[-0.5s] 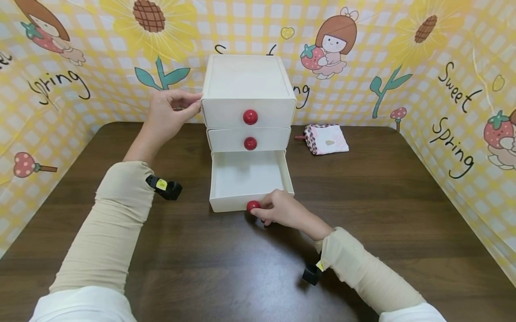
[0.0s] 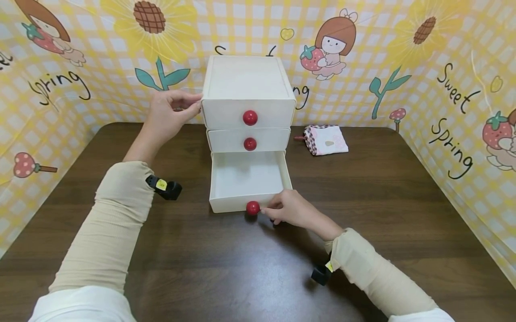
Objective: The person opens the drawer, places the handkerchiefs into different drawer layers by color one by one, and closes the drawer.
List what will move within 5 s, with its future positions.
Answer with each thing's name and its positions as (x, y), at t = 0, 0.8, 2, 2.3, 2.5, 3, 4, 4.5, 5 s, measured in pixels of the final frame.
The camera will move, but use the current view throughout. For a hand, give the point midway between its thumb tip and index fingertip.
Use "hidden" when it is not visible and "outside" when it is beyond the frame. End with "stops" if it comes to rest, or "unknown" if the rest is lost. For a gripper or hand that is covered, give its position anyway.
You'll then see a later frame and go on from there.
right hand: (257, 214) (274, 213) (299, 189) (304, 181) (306, 176) (316, 164) (319, 151) (322, 142) (328, 142)

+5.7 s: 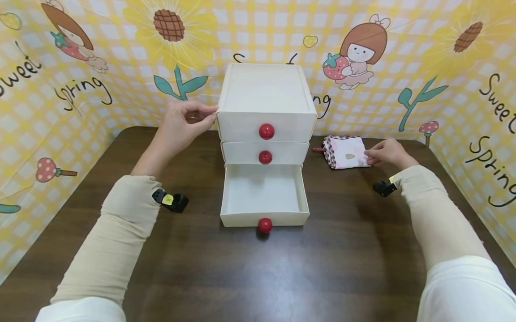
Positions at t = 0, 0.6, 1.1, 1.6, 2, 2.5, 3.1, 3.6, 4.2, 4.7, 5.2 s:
white-pink handkerchief with checkered trim: (345, 152) (345, 152) (345, 152) (345, 152) (346, 153) (347, 153) (348, 153) (348, 150) (347, 146) (353, 144) (358, 142)
right hand: (356, 155) (358, 155) (353, 156) (353, 159) (354, 160) (354, 158) (354, 157) (355, 151) (351, 142) (353, 137) (358, 135)

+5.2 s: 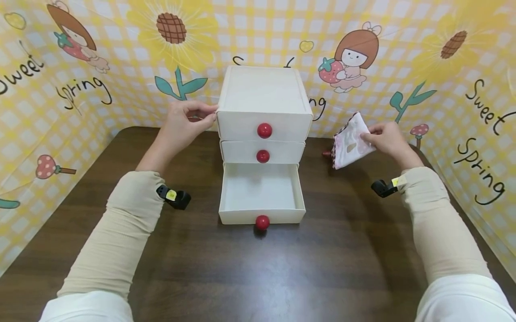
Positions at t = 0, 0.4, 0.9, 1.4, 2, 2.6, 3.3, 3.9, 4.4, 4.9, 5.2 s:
white-pink handkerchief with checkered trim: (352, 142) (357, 142) (359, 144) (355, 151) (342, 162) (330, 171) (310, 171) (295, 171) (287, 174) (275, 176) (267, 173)
right hand: (352, 136) (357, 135) (360, 135) (358, 142) (345, 153) (332, 162) (315, 162) (299, 163) (288, 167) (279, 169) (269, 166)

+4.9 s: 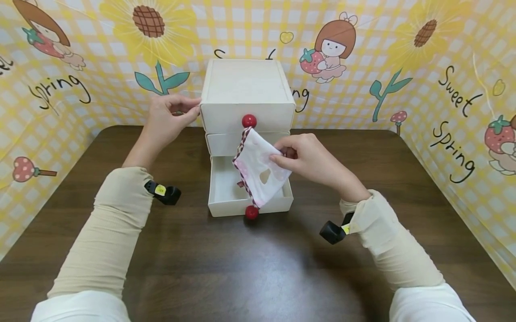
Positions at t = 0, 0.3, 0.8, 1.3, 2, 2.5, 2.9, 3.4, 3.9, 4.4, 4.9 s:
white-pink handkerchief with checkered trim: (260, 166) (252, 164) (242, 163) (239, 164) (234, 165) (232, 169) (236, 174) (240, 177) (241, 179) stops
right hand: (263, 159) (254, 157) (244, 156) (240, 155) (235, 156) (236, 160) (242, 168) (247, 174) (248, 182) (254, 186) (256, 188)

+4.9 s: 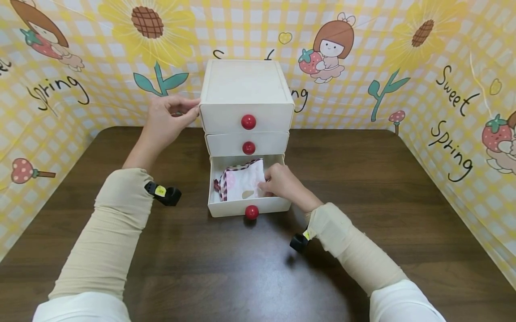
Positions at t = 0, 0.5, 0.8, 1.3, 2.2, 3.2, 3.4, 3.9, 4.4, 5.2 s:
right hand: (255, 188) (258, 186) (259, 182) (259, 179) (256, 190) (257, 213) (256, 217) (253, 220) (250, 222) (246, 217)

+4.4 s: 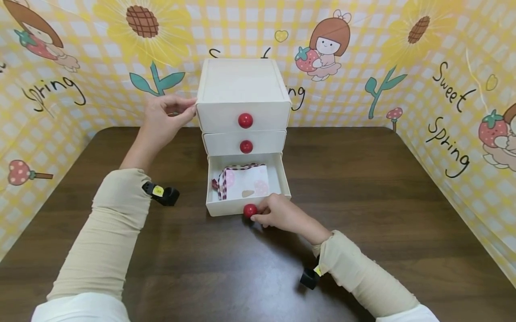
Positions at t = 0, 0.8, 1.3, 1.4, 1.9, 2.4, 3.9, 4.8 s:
white drawer with red knob: (248, 187) (247, 186) (246, 183) (246, 183) (245, 179) (245, 175) (244, 166) (245, 164)
right hand: (248, 221) (244, 216) (243, 211) (243, 210) (242, 202) (242, 196) (240, 178) (240, 174)

